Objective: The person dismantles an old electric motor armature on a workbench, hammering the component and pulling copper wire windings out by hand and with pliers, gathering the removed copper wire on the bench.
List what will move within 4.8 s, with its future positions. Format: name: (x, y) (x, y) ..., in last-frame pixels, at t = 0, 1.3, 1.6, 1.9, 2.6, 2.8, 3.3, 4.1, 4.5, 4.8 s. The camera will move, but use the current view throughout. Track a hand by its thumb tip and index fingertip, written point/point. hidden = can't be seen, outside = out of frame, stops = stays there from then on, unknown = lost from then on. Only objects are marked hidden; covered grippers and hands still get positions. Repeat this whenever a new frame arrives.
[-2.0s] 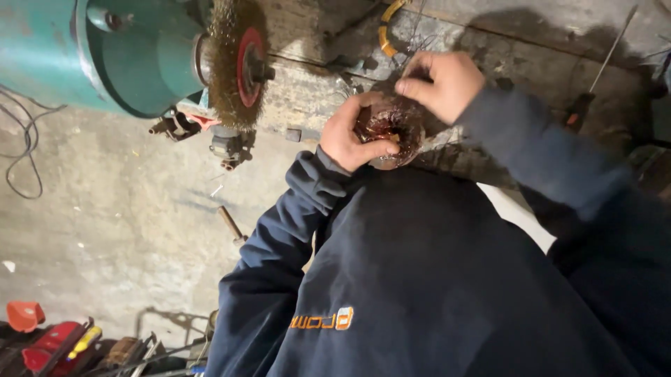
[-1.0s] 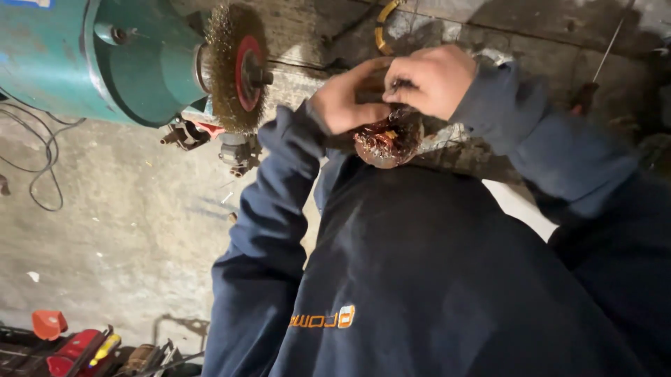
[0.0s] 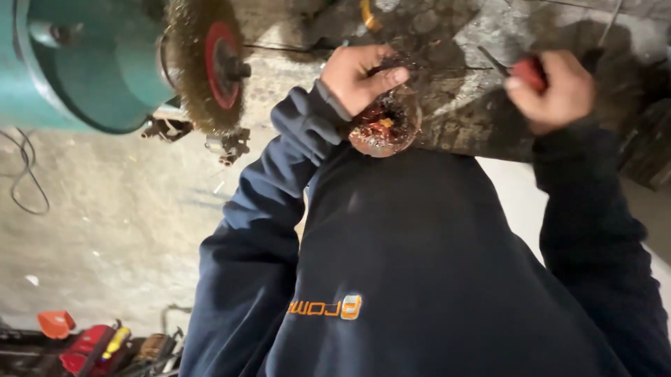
red and black handled pliers: (521, 71) (449, 87) (431, 89) (432, 85) (432, 80) (431, 80) (437, 76) (472, 76) (503, 109) hidden
tangled bunch of dark copper wire: (398, 63) (390, 80) (389, 83) (391, 86) (385, 85) (385, 85) (383, 83) (359, 61) (441, 73) outside
left hand: (407, 77)/(398, 71) (392, 85)/(397, 74) (389, 84)/(394, 72) (386, 82)/(393, 70) (381, 86)/(393, 69) (381, 84)/(391, 70) (383, 85)/(389, 69) (376, 59)/(374, 53) (447, 75)/(447, 63) outside
right hand: (505, 88)/(532, 64) (470, 74)/(449, 46) (442, 62)/(440, 54) (445, 69)/(441, 55) (446, 66)/(435, 45) (439, 58)/(439, 42) (450, 69)/(434, 41) (477, 101)/(470, 63) (491, 119)/(519, 103) (512, 146)/(533, 130)

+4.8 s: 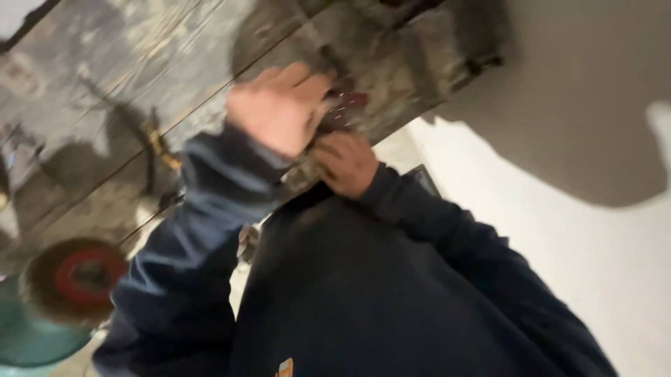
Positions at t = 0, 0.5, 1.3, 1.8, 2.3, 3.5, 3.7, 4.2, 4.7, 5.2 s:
round motor core with copper windings: (214, 237) (214, 237) (214, 237) (198, 258) (206, 250) (214, 244) (212, 244) (211, 252) (206, 243) (195, 244)
red and black handled pliers: hidden hidden (259, 185) (259, 185) (259, 185) (259, 185) (259, 185) (259, 185) (259, 185) (275, 169)
left hand: (325, 98)/(317, 90) (413, 36)/(411, 29) (170, 288)/(145, 278) (182, 286)/(164, 275) (188, 283)/(175, 274) (172, 244)/(167, 244) (172, 249)/(164, 247) (199, 262)/(185, 253) (191, 258)/(181, 257) (221, 265)/(204, 269)
right hand: (320, 168)/(313, 152) (357, 165)/(355, 158) (247, 243)/(245, 239) (179, 278)/(176, 266) (190, 248)/(187, 237) (225, 259)/(216, 260) (224, 266)/(211, 263) (214, 262)/(205, 261) (231, 252)/(215, 254) (285, 180)/(270, 148)

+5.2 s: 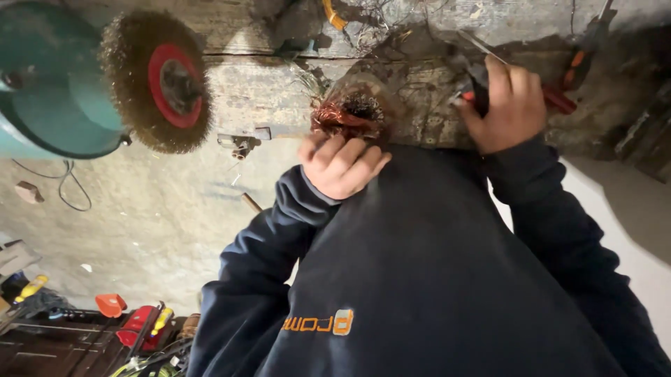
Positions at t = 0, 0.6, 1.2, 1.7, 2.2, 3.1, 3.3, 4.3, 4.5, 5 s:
round motor core with copper windings: (359, 110) (334, 96) (401, 113) (407, 121) (410, 121) (416, 120) (445, 109) (416, 116) (415, 114) (421, 114)
red and black handled pliers: (474, 89) (452, 132) (446, 127) (442, 130) (433, 125) (449, 149) (459, 138) (437, 119) (430, 120) (435, 106)
left hand: (387, 155)/(377, 148) (364, 130)/(360, 118) (399, 99)/(390, 91) (401, 103)/(415, 98) unknown
right hand: (464, 106)/(499, 62) (446, 150)/(445, 125) (459, 144)/(471, 105) (455, 139)/(466, 103) (454, 123)/(459, 117) (444, 169)/(431, 147) (451, 158)/(447, 130) (457, 113)/(455, 84) (444, 124)/(448, 98) (462, 120)/(451, 103)

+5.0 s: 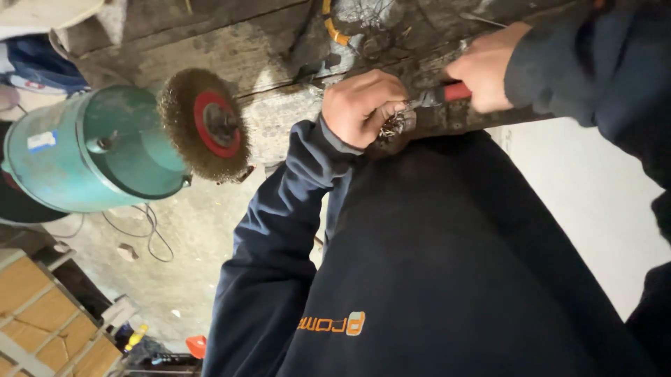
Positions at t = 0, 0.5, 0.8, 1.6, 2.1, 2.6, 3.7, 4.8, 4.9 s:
round motor core with copper windings: (390, 126) (434, 112) (434, 112) (434, 112) (434, 112) (242, 189) (244, 165) (202, 165) (216, 158)
red and black handled pliers: (445, 94) (497, 88) (481, 62) (426, 58) stops
small tuft of copper wire: (402, 109) (351, 94) (419, 62) hidden hidden hidden hidden hidden hidden
left hand: (402, 106)/(400, 101) (339, 87)/(337, 82) (411, 55)/(404, 53) (659, 24)/outside (324, 146)/(292, 114) (317, 155)/(297, 132) (293, 155)/(296, 125) (286, 147)/(257, 109) (294, 145)/(269, 115)
right hand: (479, 100)/(463, 85) (505, 108)/(512, 64) (488, 78)/(506, 28) (515, 110)/(513, 84) (446, 117)/(445, 110) (313, 155)/(299, 125) (350, 150)/(345, 140) (350, 161)/(340, 130) (323, 135)/(319, 102)

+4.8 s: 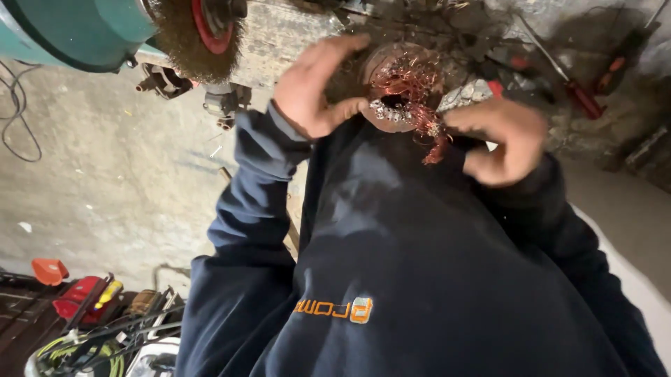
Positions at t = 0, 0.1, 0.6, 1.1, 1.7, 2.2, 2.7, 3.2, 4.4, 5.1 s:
round motor core with copper windings: (402, 89) (403, 86) (384, 89) (397, 107) (400, 101) (391, 102) (405, 110) (403, 103) (430, 91) (440, 88)
red and black handled pliers: (503, 73) (503, 73) (503, 73) (503, 73) (503, 73) (503, 73) (503, 73) (503, 73) (504, 88) (502, 147)
left hand: (372, 104)/(363, 40) (373, 105)/(368, 56) (379, 102)/(370, 51) (385, 121)/(394, 75) (378, 105)/(380, 94) (326, 67)/(305, 28) (399, 72)/(421, 55) (397, 67)/(428, 40) (393, 117)/(419, 100) (409, 81)/(430, 79)
right hand: (447, 152)/(453, 114) (437, 112)/(453, 71) (393, 100)/(392, 86) (405, 139)/(391, 133) (392, 138)/(404, 115) (376, 125)/(401, 105) (426, 108)/(435, 96) (438, 138)/(459, 95) (498, 103)/(527, 62) (503, 173)/(500, 151)

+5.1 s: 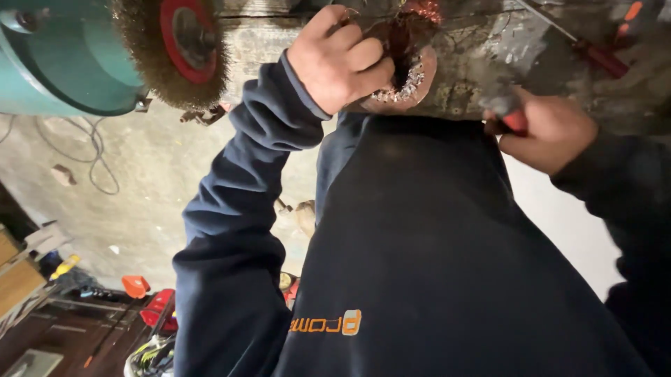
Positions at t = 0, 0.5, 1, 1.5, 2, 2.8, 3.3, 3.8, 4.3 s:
round motor core with copper windings: (398, 67) (391, 78) (390, 78) (384, 71) (386, 64) (405, 66) (407, 57) (407, 57) (412, 41)
red and black handled pliers: (507, 111) (456, 97) (443, 102) (453, 98) (474, 88) (463, 112) (512, 89) (465, 80) (459, 79)
left hand: (361, 68)/(381, 62) (379, 80)/(373, 76) (380, 82)/(379, 69) (391, 73)/(376, 66) (387, 48)/(372, 57) (379, 94)/(390, 63) (401, 59)/(394, 36) (407, 55)/(392, 22) (408, 44)/(393, 19)
right hand: (507, 141)/(502, 117) (493, 101)/(486, 49) (468, 101)/(477, 84) (462, 104)/(478, 85) (487, 102)/(494, 79) (449, 135)/(455, 104) (504, 109)/(522, 86) (493, 88)/(500, 29) (468, 93)/(490, 74)

